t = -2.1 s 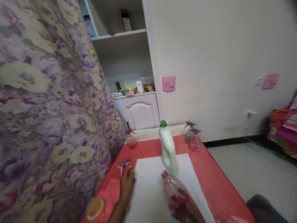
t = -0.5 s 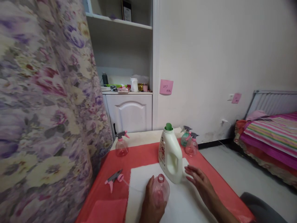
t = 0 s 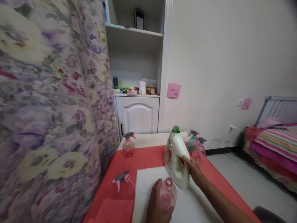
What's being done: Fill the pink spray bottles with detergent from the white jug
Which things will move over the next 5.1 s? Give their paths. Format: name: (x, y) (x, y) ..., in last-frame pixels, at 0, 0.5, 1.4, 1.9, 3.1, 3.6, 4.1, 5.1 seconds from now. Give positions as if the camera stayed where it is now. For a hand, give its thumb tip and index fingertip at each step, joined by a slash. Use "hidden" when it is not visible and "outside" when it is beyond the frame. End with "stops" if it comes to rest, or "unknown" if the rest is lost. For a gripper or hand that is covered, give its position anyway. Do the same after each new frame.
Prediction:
white detergent jug with green spout: (177, 159) (186, 157) (227, 191) (230, 192) (227, 188) (225, 186) (224, 184) (223, 182)
left hand: (167, 205)/(161, 181) (165, 200)/(161, 177) (168, 189)/(168, 177) (172, 185)/(172, 176) (170, 184)/(174, 179) stops
right hand: (183, 156)/(184, 168) (192, 147)/(194, 162) (218, 179)/(225, 183) (215, 182)/(222, 182) (210, 182)/(217, 179) (210, 180)/(217, 177) (209, 179)/(216, 176) (209, 179)/(216, 175)

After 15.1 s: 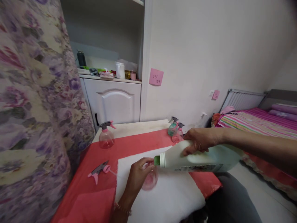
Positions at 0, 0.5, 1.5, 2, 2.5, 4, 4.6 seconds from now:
clear pink spray bottle body: (149, 177) (149, 177) (149, 176) (149, 176) (147, 176) (170, 186) (170, 189)
white detergent jug with green spout: (198, 157) (198, 157) (198, 162) (188, 154) (159, 137) (158, 140) (158, 140)
left hand: (154, 166)/(156, 162) (154, 166)/(156, 162) (152, 165)/(155, 162) (151, 166)/(152, 158) (146, 176)/(145, 163) (152, 191)/(153, 178) (138, 219)/(138, 199)
right hand: (184, 157)/(193, 152) (185, 157)/(193, 152) (187, 158)/(192, 156) (186, 139)/(194, 144) (162, 133)/(166, 139) (173, 199)/(171, 174) (171, 201)/(171, 174)

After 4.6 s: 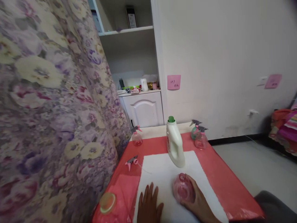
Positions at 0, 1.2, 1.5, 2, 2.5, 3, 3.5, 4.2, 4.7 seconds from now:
grey and pink spray head with tube: (132, 161) (133, 156) (138, 153) (152, 152) (166, 157) (176, 161) (178, 165) stops
left hand: (156, 203)/(158, 188) (137, 154)/(137, 157) (139, 154)/(141, 154) (163, 155)/(158, 153) (178, 164)/(171, 160) (187, 170)/(182, 167) (187, 173)/(183, 169) (185, 175)/(182, 170) (185, 175)/(181, 168)
right hand: (183, 200)/(186, 176) (184, 186)/(183, 178) (186, 191)/(187, 176) (187, 194)/(187, 176) (188, 194)/(187, 175) (189, 196)/(188, 175) (189, 196)/(188, 174) (182, 198)/(186, 173) (188, 194)/(187, 174)

